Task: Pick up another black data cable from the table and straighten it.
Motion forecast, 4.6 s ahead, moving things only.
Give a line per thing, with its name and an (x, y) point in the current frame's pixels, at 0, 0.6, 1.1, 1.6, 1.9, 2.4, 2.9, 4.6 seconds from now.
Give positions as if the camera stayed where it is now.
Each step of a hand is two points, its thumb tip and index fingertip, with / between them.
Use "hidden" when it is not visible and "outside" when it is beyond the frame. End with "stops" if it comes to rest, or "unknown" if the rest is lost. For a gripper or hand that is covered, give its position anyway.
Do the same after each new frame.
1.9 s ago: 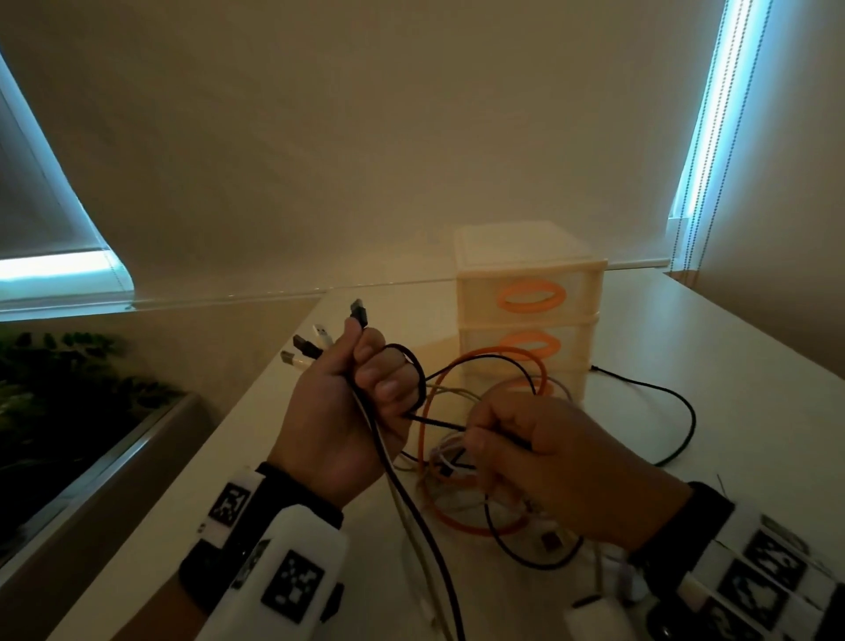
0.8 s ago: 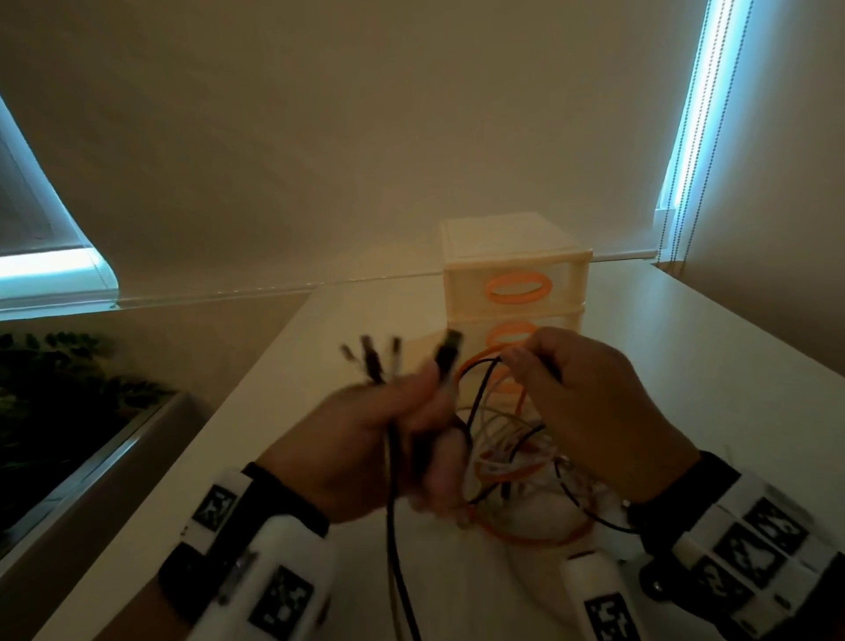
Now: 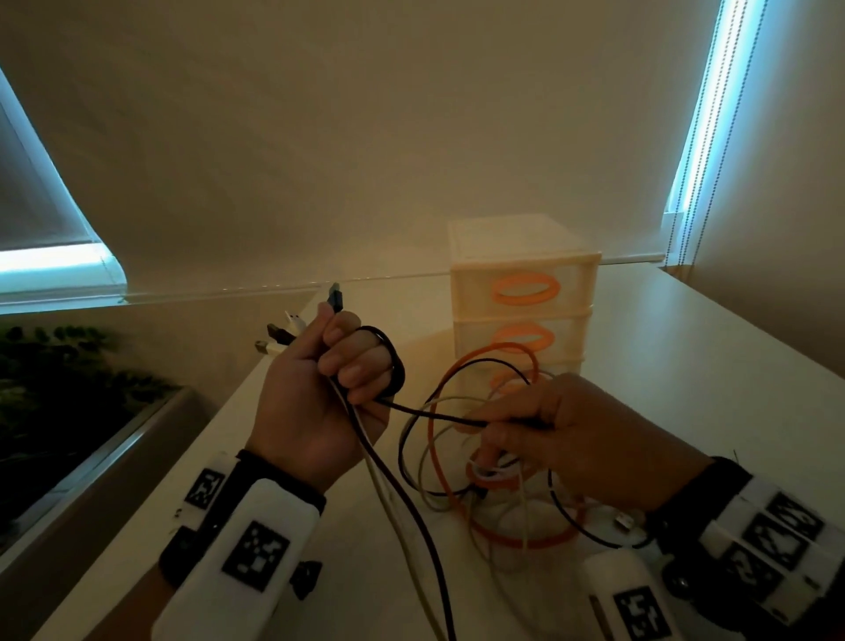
bundle of black and white data cables: (359, 434) (349, 434) (399, 437) (348, 429) (352, 428) (354, 452) (371, 434) hidden
black data cable: (425, 414) (421, 413) (472, 387) (407, 395) (408, 413) (405, 403) (394, 372) hidden
left hand: (339, 311)/(342, 339) (335, 301)/(339, 334) (409, 330)/(425, 380) (316, 306)/(320, 328) (318, 309)/(327, 330) (359, 307)/(364, 346) (345, 314)/(364, 354) unknown
right hand: (484, 432)/(471, 449) (486, 449)/(498, 472) (469, 413)/(494, 441) (465, 413)/(477, 461) (461, 448)/(469, 477) (484, 406)/(505, 444) (432, 467)/(443, 498) unknown

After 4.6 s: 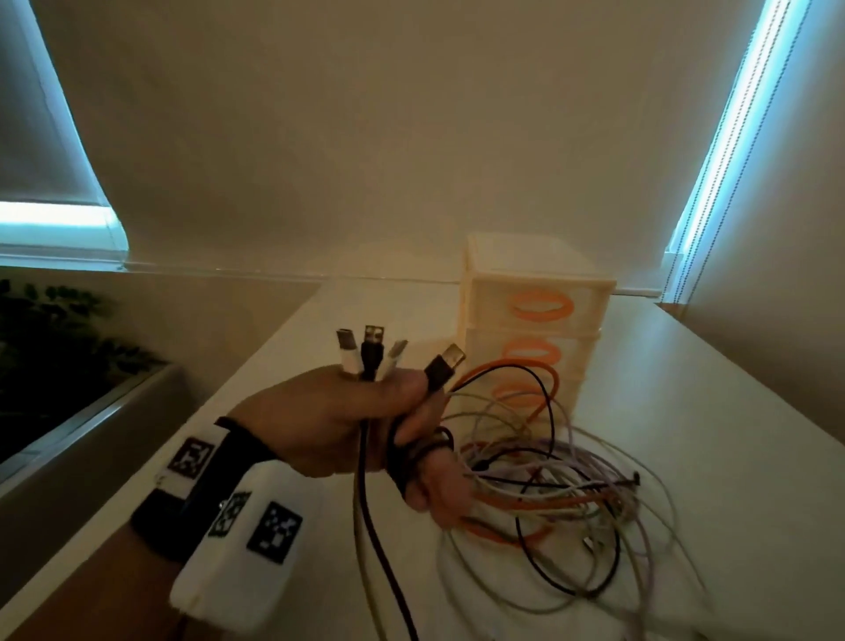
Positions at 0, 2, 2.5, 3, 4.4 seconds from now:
bundle of black and white data cables: hidden (289, 407) (356, 403) (439, 446) hidden
black data cable: hidden (376, 419) (428, 393) (498, 484) hidden

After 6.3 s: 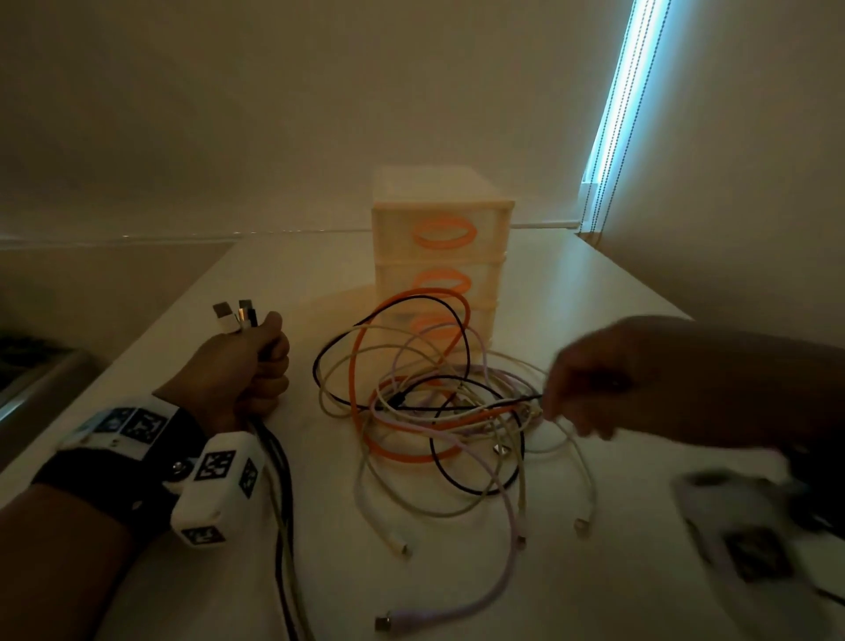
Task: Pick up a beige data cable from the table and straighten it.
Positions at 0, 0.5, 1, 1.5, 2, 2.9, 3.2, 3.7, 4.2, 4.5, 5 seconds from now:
bundle of black and white data cables: hidden (269, 443) (268, 443) (268, 442) (269, 442) (268, 441) (268, 437) (315, 383) (247, 375) (262, 382) (265, 377)
beige data cable: hidden hidden hidden hidden hidden (517, 365) (584, 294) (345, 259) (311, 298) (328, 308) (299, 314)
tangle of orange, black and pale cables: hidden (437, 395) (431, 395) (425, 388) (423, 389) (445, 377) (433, 396) (433, 396) (433, 396) (433, 396) (428, 385)

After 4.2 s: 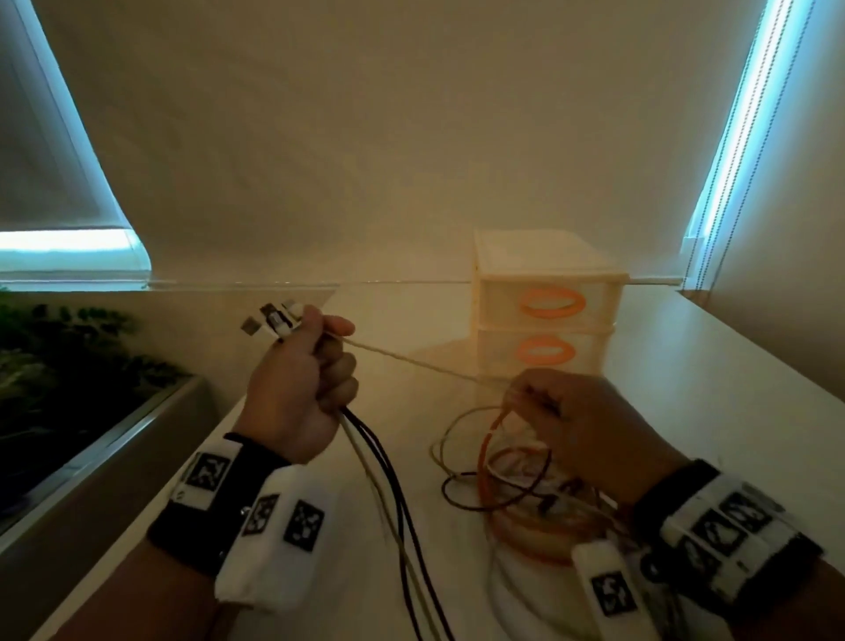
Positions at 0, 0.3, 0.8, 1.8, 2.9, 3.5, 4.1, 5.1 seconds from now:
bundle of black and white data cables: (363, 436) (376, 445) (382, 442) (432, 458) (405, 461) (409, 441) (397, 441) (380, 460)
beige data cable: (422, 365) (438, 375) (416, 383) (469, 428) (448, 411) (435, 399) (433, 400) (422, 388)
tangle of orange, black and pale cables: (535, 489) (535, 489) (548, 473) (577, 492) (554, 462) (551, 475) (548, 450) (586, 450)
left hand: (311, 305)/(346, 329) (336, 314)/(368, 348) (345, 310)/(379, 345) (447, 347)/(452, 402) (413, 334)/(409, 381) (388, 323)/(407, 371) (359, 310)/(366, 347) (391, 322)/(396, 363)
right hand: (510, 395)/(508, 408) (527, 390)/(518, 372) (481, 426)/(484, 456) (490, 387)/(487, 407) (528, 369)/(551, 397) (484, 429)/(484, 450) (495, 410)/(497, 430) (578, 328)/(586, 357)

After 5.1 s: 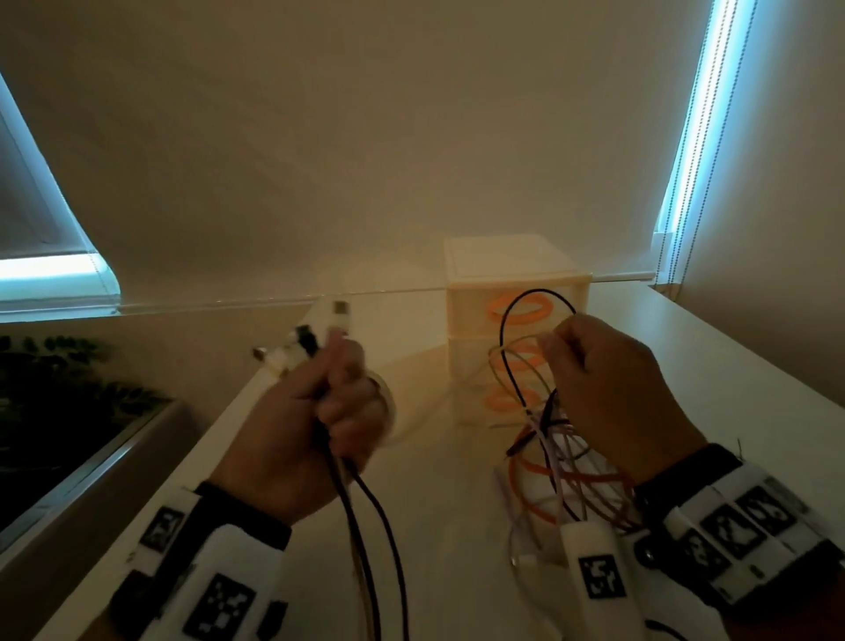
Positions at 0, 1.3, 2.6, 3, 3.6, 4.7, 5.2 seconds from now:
bundle of black and white data cables: (343, 482) (370, 476) (310, 459) (297, 475) (273, 455) (326, 472) (384, 468)
beige data cable: (388, 403) (403, 415) (365, 412) (339, 415) (354, 386) (391, 410) (403, 403)
tangle of orange, black and pale cables: (554, 456) (532, 485) (476, 456) (470, 480) (533, 462) (522, 506) (530, 506)
left hand: (351, 338)/(355, 381) (350, 328)/(363, 382) (249, 314)/(250, 355) (262, 300)/(270, 340) (219, 321)/(202, 356) (305, 316)/(297, 363) (363, 336)/(385, 388)
right hand: (542, 332)/(552, 361) (445, 506)/(430, 470) (519, 415)/(521, 422) (476, 435)/(462, 402) (579, 414)/(566, 390) (481, 384)/(489, 407) (418, 436)/(417, 440)

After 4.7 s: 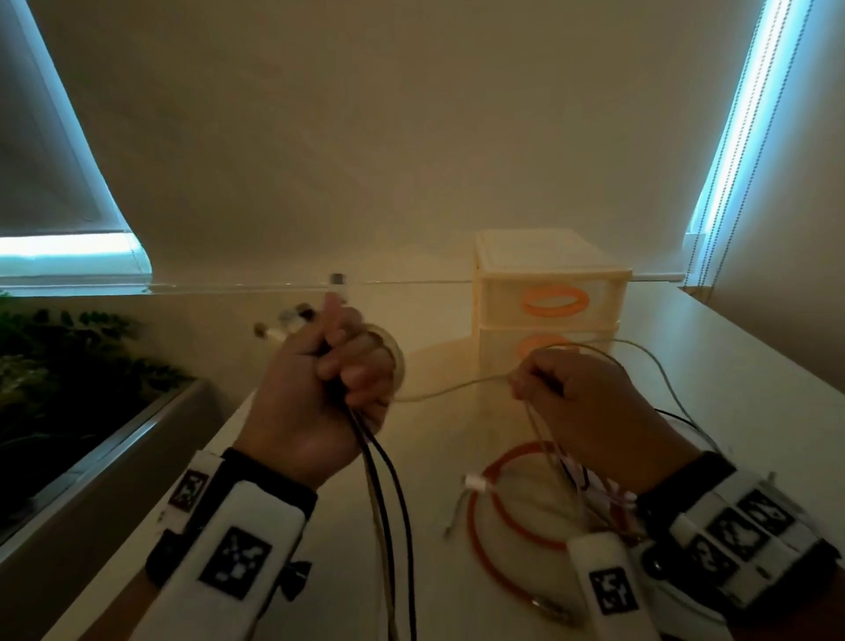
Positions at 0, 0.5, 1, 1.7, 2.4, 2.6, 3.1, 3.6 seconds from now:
bundle of black and white data cables: (367, 449) (422, 449) (397, 444) (339, 430) (424, 452) (428, 449) (384, 440) (440, 465)
beige data cable: (429, 394) (442, 388) (450, 396) (424, 365) (462, 414) (452, 404) (435, 391) (491, 401)
tangle of orange, black and pale cables: (554, 496) (570, 493) (570, 493) (570, 493) (578, 482) (561, 511) (555, 499) (556, 496)
left hand: (349, 298)/(344, 342) (404, 320)/(426, 371) (363, 314)/(374, 351) (284, 282)/(289, 314) (450, 355)/(449, 410) (422, 336)/(447, 385) (340, 297)/(349, 336) (464, 349)/(456, 411)
right hand: (516, 374)/(523, 398) (457, 420)/(455, 424) (493, 422)/(506, 440) (537, 383)/(548, 407) (562, 374)/(543, 386) (489, 459)/(463, 444) (513, 401)/(500, 413) (527, 344)/(524, 364)

